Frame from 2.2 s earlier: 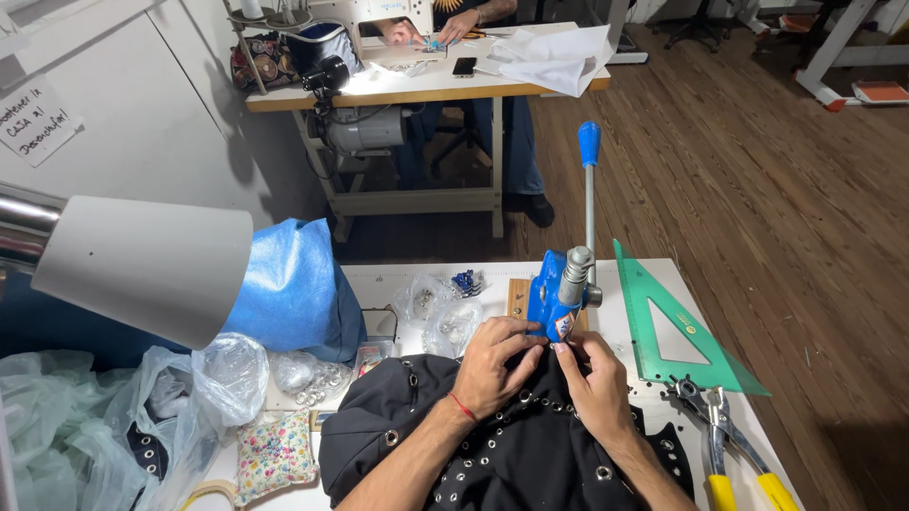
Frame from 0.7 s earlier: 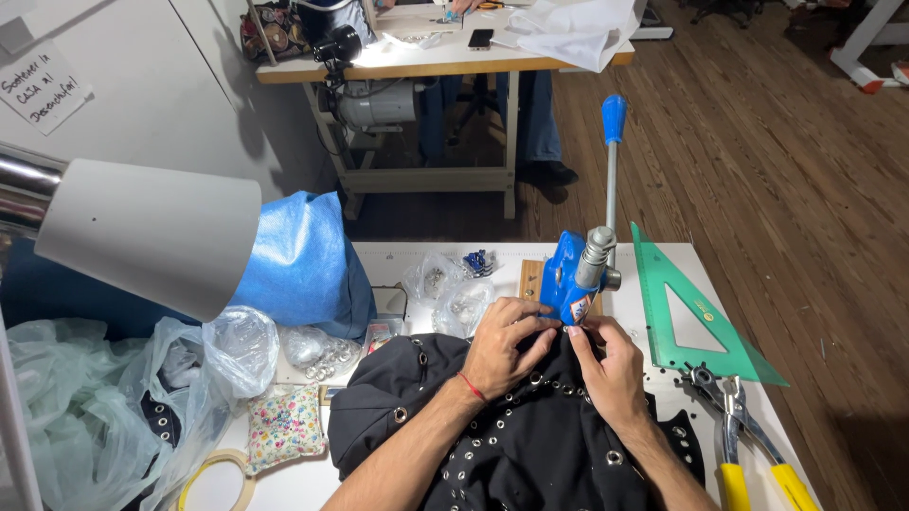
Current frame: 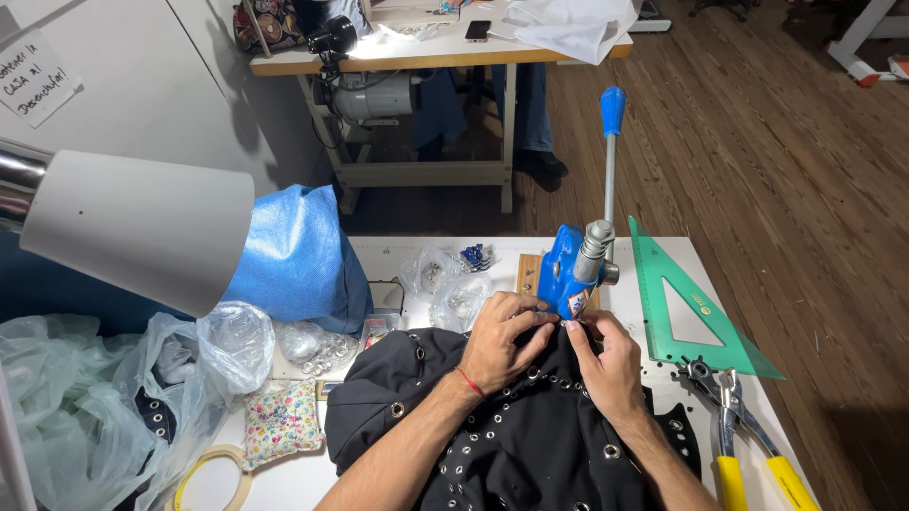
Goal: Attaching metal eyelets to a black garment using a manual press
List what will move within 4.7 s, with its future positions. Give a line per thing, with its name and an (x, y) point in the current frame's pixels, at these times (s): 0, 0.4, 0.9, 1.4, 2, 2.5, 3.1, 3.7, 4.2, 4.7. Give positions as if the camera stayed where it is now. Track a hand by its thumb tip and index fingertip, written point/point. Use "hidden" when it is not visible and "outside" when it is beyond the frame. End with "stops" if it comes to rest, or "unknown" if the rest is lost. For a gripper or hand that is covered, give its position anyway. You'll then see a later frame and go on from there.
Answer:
black garment with metal eyelets: (523, 426) (523, 427) (522, 427) (522, 428) (523, 429) (521, 429) (517, 425) (514, 448) outside outside
left hand: (551, 327)/(555, 317) (553, 326)/(554, 322) (554, 326)/(553, 322) (553, 326)/(552, 321) (552, 325)/(557, 302) (557, 327)/(557, 307) (554, 336)/(553, 321) (547, 343)/(554, 336) (454, 485)/(474, 475) outside
right hand: (572, 324)/(574, 317) (569, 319)/(574, 316) (571, 319)/(574, 316) (569, 319)/(575, 315) (569, 319)/(574, 315) (567, 318)/(581, 302) (557, 339)/(574, 320) (559, 357)/(567, 354) outside outside

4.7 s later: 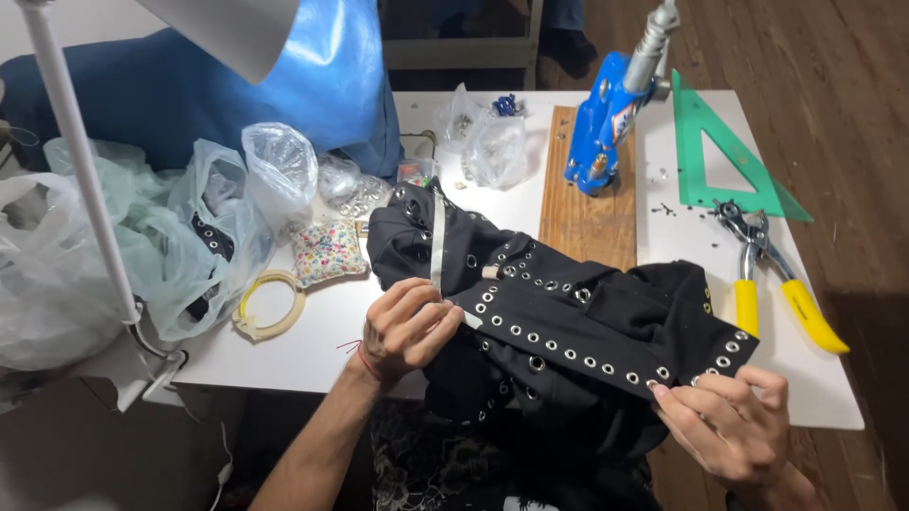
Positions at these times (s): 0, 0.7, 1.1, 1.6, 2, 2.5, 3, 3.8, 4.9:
black garment with metal eyelets: (547, 329) (544, 328) (550, 334) (535, 320) (508, 298) (519, 321) (384, 319) (564, 286) (579, 262)
left hand: (453, 301)/(456, 312) (447, 281)/(441, 278) (437, 276)/(444, 238) (515, 373)/(465, 373) (519, 351)/(495, 352) (478, 359)/(476, 357) (198, 263)/(221, 249) (565, 164)/(553, 164) (580, 183)/(586, 164)
right hand: (659, 389)/(658, 394) (623, 440)/(640, 429) (580, 460)/(578, 468) (584, 318)/(574, 297) unknown

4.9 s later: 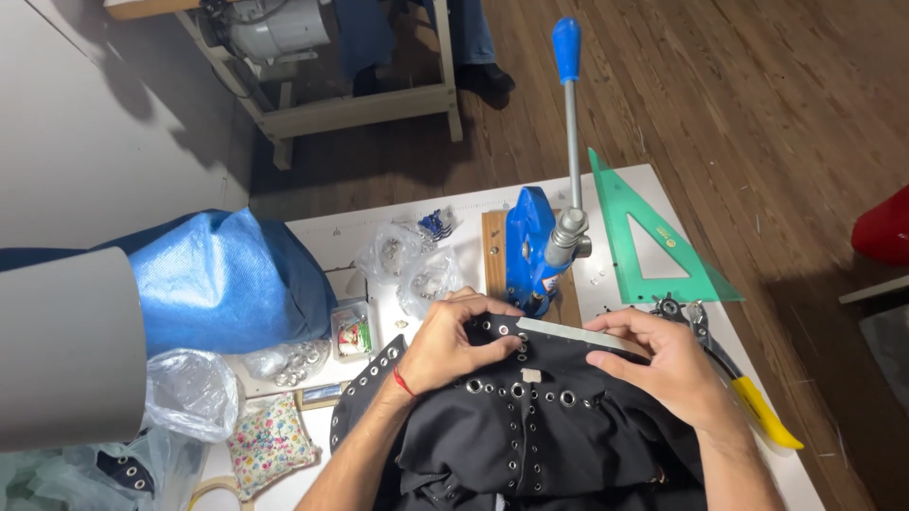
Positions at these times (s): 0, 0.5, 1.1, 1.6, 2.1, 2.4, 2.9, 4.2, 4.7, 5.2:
black garment with metal eyelets: (533, 426) (519, 440) (531, 441) (527, 440) (535, 418) (535, 408) stops
blue-handled eyelet press lever: (571, 111) (571, 111) (571, 111) (571, 111) (571, 111) (571, 111) (571, 111) (580, 104) (639, 155) (629, 293)
left hand: (517, 343)/(519, 315) (505, 333)/(511, 324) (502, 329)/(495, 339) (509, 359)/(505, 344) (522, 301)/(514, 299) (523, 290)/(524, 287) (523, 287)/(530, 286) stops
right hand: (592, 359)/(586, 331) (598, 374)/(594, 335) (681, 383)/(680, 372) (681, 340)/(683, 343) (674, 292)/(674, 298) (661, 280)/(664, 282) (641, 292)/(650, 290) (573, 34)/(563, 38) (719, 18)/(682, 89) (743, 344)/(674, 351)

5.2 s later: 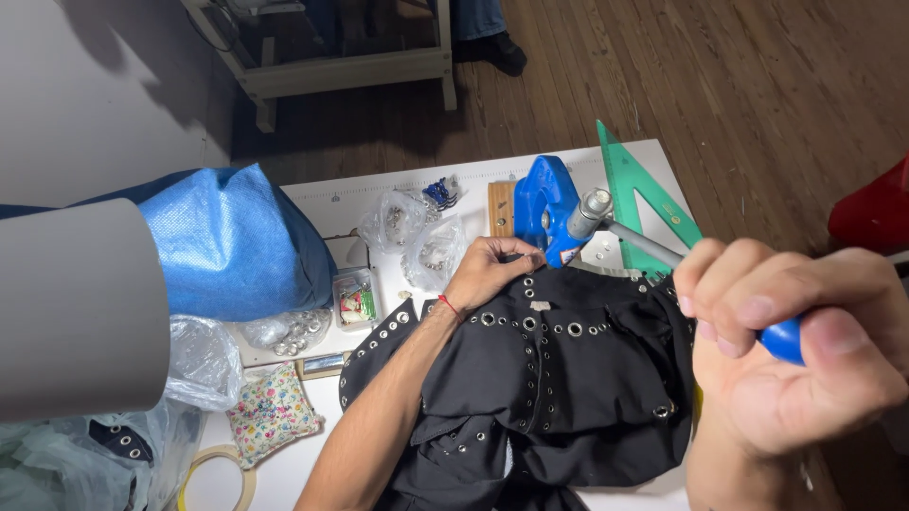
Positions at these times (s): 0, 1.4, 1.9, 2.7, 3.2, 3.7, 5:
black garment with metal eyelets: (540, 380) (541, 361) (542, 365) (534, 359) (540, 362) (543, 361) (528, 376)
blue-handled eyelet press lever: (682, 264) (674, 277) (674, 277) (675, 279) (684, 300) (678, 279) (597, 68)
left hand: (539, 258)/(544, 255) (537, 264)/(543, 259) (537, 264)/(544, 258) (505, 251)/(505, 258) (537, 259)/(541, 265) (538, 254)/(543, 260) (537, 263)/(541, 252)
right hand: (824, 316)/(734, 323) (735, 340)/(750, 369) (734, 346)/(752, 375) (772, 353)/(752, 387) (729, 361)/(753, 375) (774, 367)/(752, 378) (564, 255)/(560, 259)

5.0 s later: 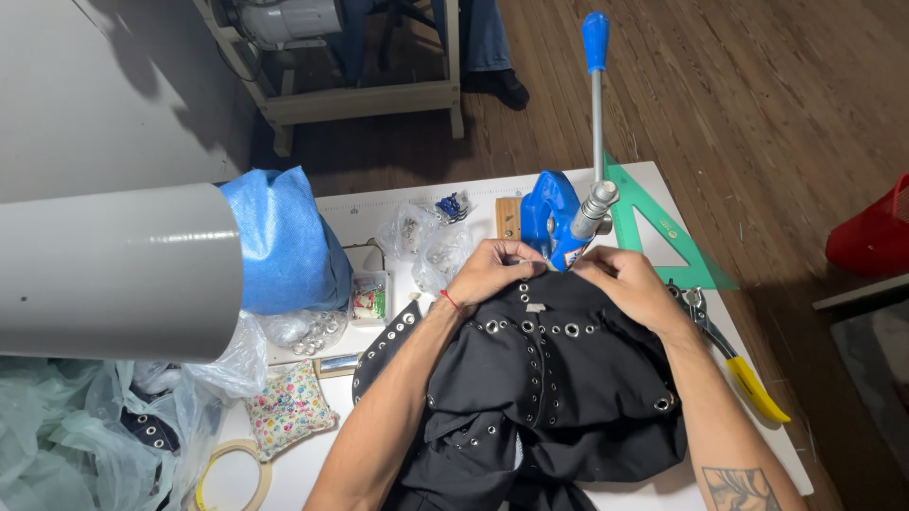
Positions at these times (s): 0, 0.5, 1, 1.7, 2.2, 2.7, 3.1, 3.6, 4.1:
blue-handled eyelet press lever: (596, 97) (596, 97) (596, 97) (639, 78) (674, 210) (666, 266) (667, 235) (598, 99) (598, 99)
right hand: (569, 266)/(566, 270) (565, 260)/(560, 266) (579, 231)/(585, 213) outside/(641, 6) (784, 181)/(756, 209) (788, 370)/(742, 375) (781, 289)/(728, 232) (607, 198)/(587, 197) (572, 254)/(573, 265)

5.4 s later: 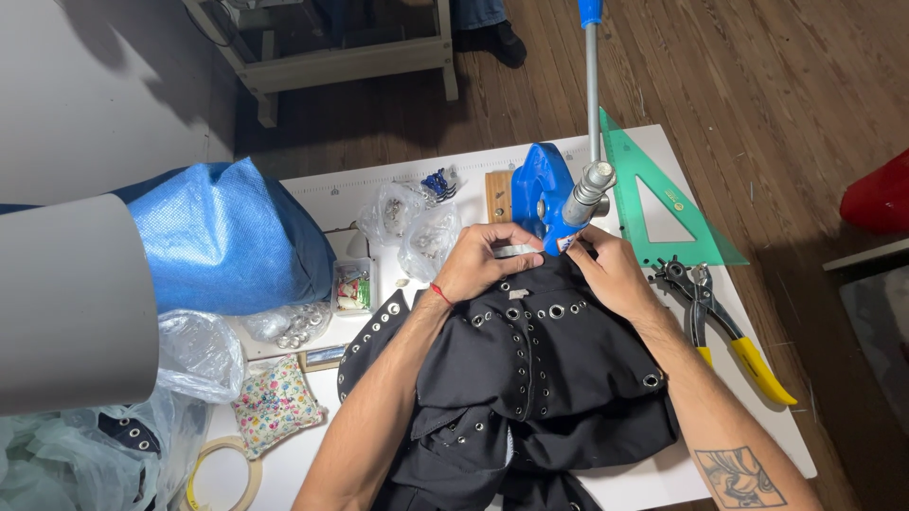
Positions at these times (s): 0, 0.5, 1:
blue-handled eyelet press lever: (592, 60) (592, 60) (673, 86)
right hand: (562, 235)/(565, 245) (631, 17)/(598, 12) outside/(744, 3)

